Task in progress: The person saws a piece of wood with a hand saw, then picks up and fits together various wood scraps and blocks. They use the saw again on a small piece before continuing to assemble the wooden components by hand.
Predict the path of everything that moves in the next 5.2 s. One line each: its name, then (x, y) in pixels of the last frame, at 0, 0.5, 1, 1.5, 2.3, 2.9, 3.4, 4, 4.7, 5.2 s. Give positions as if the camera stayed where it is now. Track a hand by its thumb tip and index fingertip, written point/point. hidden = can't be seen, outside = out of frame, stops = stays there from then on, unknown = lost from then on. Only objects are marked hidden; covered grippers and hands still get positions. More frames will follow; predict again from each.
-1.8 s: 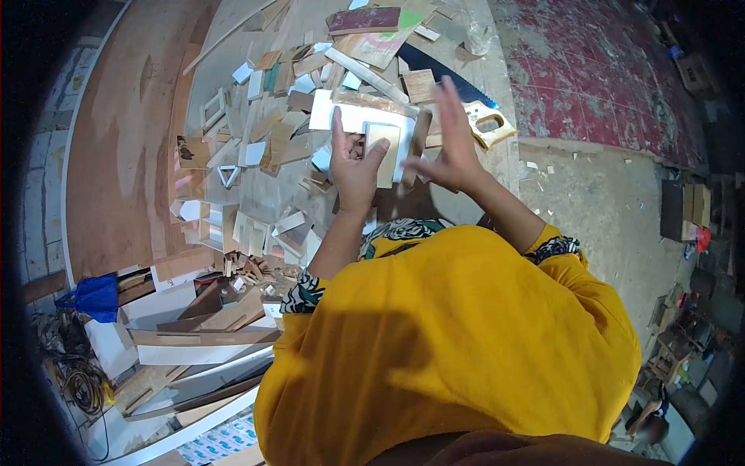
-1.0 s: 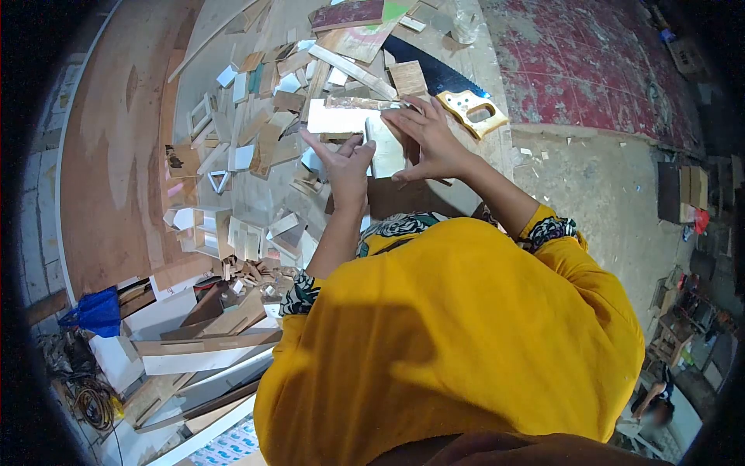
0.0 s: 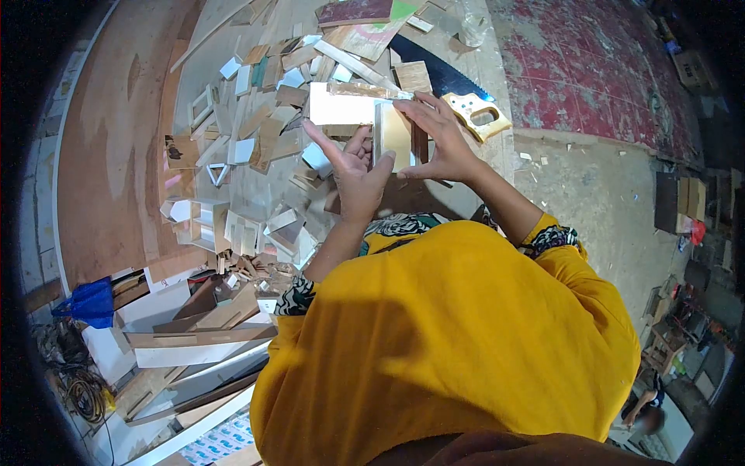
L-shaped white plywood panel with wooden rim: (368, 110) (368, 107) (367, 107) (371, 110) (408, 90) (418, 91) (410, 98) (412, 101) (404, 107) (383, 160)
small pale wooden block: (395, 136) (394, 135) (392, 136) (385, 138) (389, 126) (393, 127) (387, 126) (383, 131) (385, 135) (397, 120)
left hand: (390, 156)/(310, 125) (388, 154)/(310, 124) (387, 153)/(309, 122) (371, 152)/(323, 117) (379, 146)/(347, 104) (375, 136)/(369, 112) (368, 130)/(370, 116) (361, 132)/(362, 115) (364, 135)/(364, 118) (367, 135)/(367, 121)

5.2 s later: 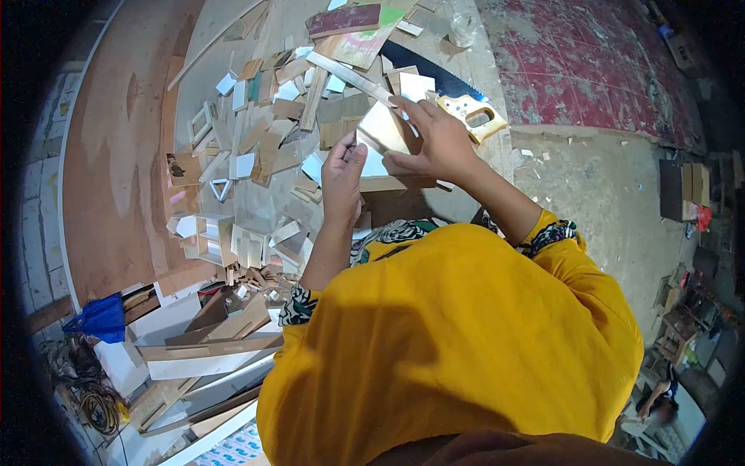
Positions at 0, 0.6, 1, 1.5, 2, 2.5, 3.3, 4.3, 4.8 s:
L-shaped white plywood panel with wooden rim: (377, 170) (397, 147) (407, 149) (403, 152) (404, 155) (395, 159) (405, 168) (398, 165) (393, 143)
small pale wooden block: (388, 129) (414, 101) (420, 89) (412, 103) (418, 105) (423, 111) (421, 120) (430, 121) (432, 130)
left hand: (360, 146)/(360, 131) (353, 146)/(354, 131) (363, 149)/(364, 133) (356, 154)/(357, 138) (358, 156)/(357, 137) (361, 160)/(357, 140) (353, 159)/(355, 141) (361, 162)/(361, 140) (335, 191)/(338, 174)
right hand: (394, 155)/(399, 104) (418, 122)/(422, 90) (415, 94)/(428, 68) (414, 106)/(414, 70) (421, 111)/(422, 73) (429, 115)/(430, 79) (432, 107)/(432, 90) (444, 115)/(437, 92) (460, 128)/(448, 94)

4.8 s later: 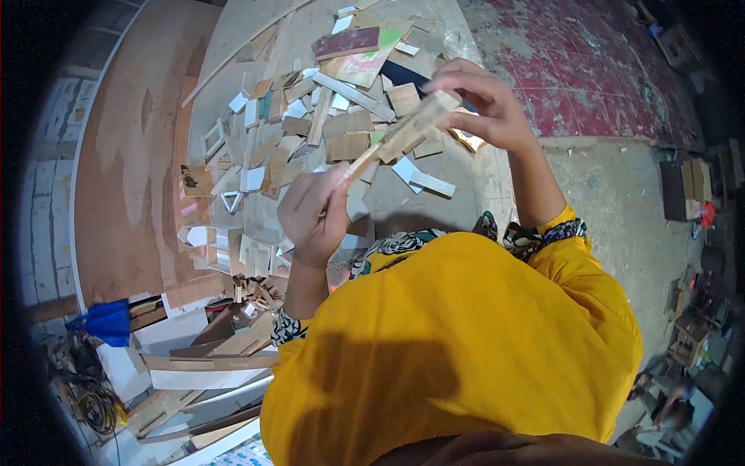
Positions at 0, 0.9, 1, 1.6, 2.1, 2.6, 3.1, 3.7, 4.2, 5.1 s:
L-shaped white plywood panel with wooden rim: (388, 139) (367, 137) (366, 143) (383, 187) (388, 196) (391, 193) (383, 193) (391, 185) (397, 175) (393, 162)
small pale wooden block: (421, 126) hidden hidden hidden (398, 140) (387, 139) (374, 139) (379, 131) (371, 128) (348, 142)
left hand: (337, 185)/(340, 168) (356, 230)/(347, 204) (360, 235)/(351, 194) (386, 211)/(376, 149) (406, 175)/(399, 154) (373, 150)/(415, 142) (347, 145)/(401, 134) (381, 160)/(388, 134) (391, 159)/(383, 134) (379, 165)/(371, 133)
right hand: (446, 123)/(433, 94) (480, 145)/(471, 154) (475, 157)/(470, 163) (445, 219)/(440, 219) (411, 131)/(379, 112) (393, 118)/(373, 106) (379, 120)/(367, 105) (397, 132)/(382, 80) (394, 156)/(382, 114) (390, 143)/(383, 120)

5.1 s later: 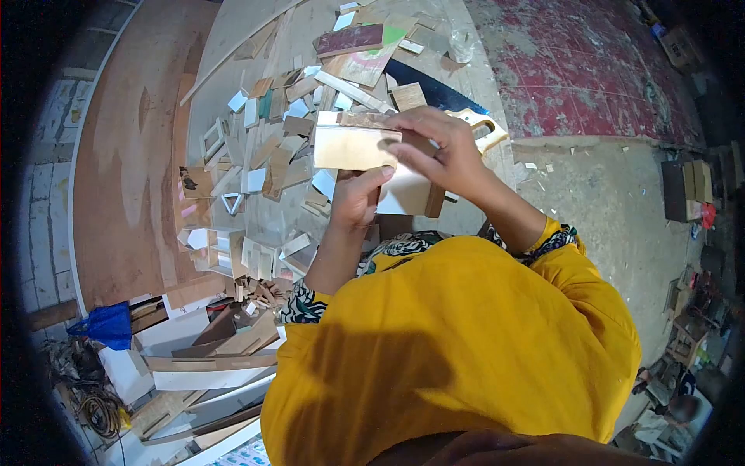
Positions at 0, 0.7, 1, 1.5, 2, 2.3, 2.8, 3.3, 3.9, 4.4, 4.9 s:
L-shaped white plywood panel with wooden rim: (402, 169) (390, 148) (392, 161) (379, 150) (378, 151) (339, 133) (309, 128) (310, 134) (289, 115) (313, 122) (352, 144)
small pale wooden block: (355, 148) (341, 144) (345, 142) (335, 149) (342, 110) (373, 119) (353, 132) (353, 132) (321, 99) (366, 119) (388, 108)
left hand: (387, 172)/(377, 138) (356, 157)/(365, 142) (365, 152)/(370, 141) (355, 153)/(359, 144) (348, 142)/(372, 131) (314, 140)/(352, 120) (333, 133)/(343, 123) (340, 142)/(345, 124) (294, 112)/(315, 93) (308, 129)/(325, 114) (351, 152)/(351, 155)
right hand: (400, 151)/(392, 127) (414, 134)/(405, 119) (401, 147)/(386, 129) (405, 136)/(408, 131) (363, 137)/(361, 114) (379, 152)/(388, 111) (361, 176)/(367, 125) (381, 164)/(375, 124) (329, 128)/(339, 102) (355, 109)/(352, 105) (390, 105)/(390, 106)

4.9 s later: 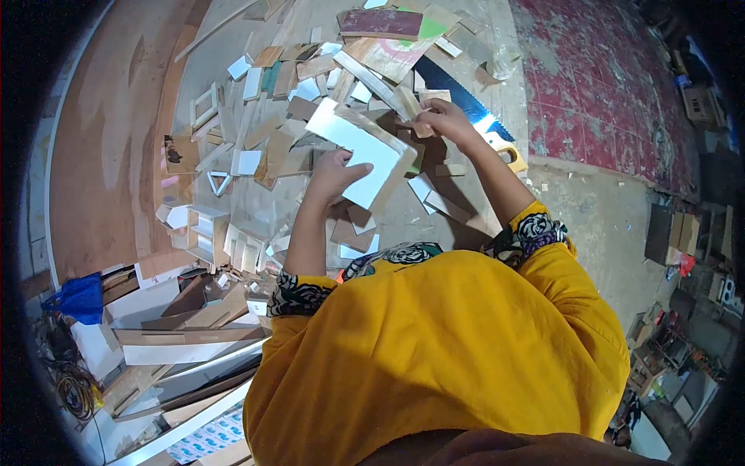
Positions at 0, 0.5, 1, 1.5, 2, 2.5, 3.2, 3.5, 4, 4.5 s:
L-shaped white plywood panel with wooden rim: (370, 149) (388, 168) (405, 154) (409, 193) (423, 235) (438, 269) (497, 252) (500, 222) (511, 212) (524, 229)
hand saw with yellow handle: (476, 115) (476, 115) (476, 115) (477, 124) (474, 123) (537, 244) (524, 367) (537, 369) (560, 349) (545, 318)
left hand: (369, 160)/(366, 160) (381, 191)/(372, 176) (361, 158)/(355, 137) (373, 174)/(372, 165) (394, 211)/(394, 201) (433, 240)/(433, 233) (508, 226)/(505, 219) (512, 188)/(508, 183) (512, 186)/(509, 177) (518, 214)/(520, 189)
right hand: (419, 113)/(417, 112) (403, 101)/(414, 87) (434, 123)/(435, 128) (488, 169)/(496, 156) (494, 170)/(495, 159) (537, 303)/(543, 291) (506, 394)/(507, 392) (519, 398)/(519, 394) (543, 381)/(544, 378) (533, 355)/(533, 350)

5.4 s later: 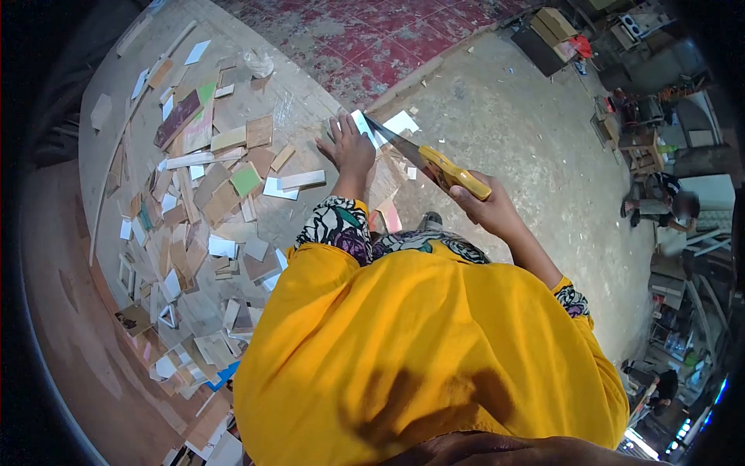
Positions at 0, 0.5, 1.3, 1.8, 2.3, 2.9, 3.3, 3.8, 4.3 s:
hand saw with yellow handle: (423, 157) (424, 151) (425, 129) (416, 128) (381, 115) (385, 126) (393, 137) (434, 146) (440, 145)
right hand: (451, 190)/(454, 193) (456, 191)/(461, 190) (459, 144)/(459, 155) (444, 147)/(448, 152) (390, 128)/(396, 131) (404, 151)/(407, 144) (416, 167)/(417, 161) (467, 177)/(466, 180) (479, 172)/(479, 176)

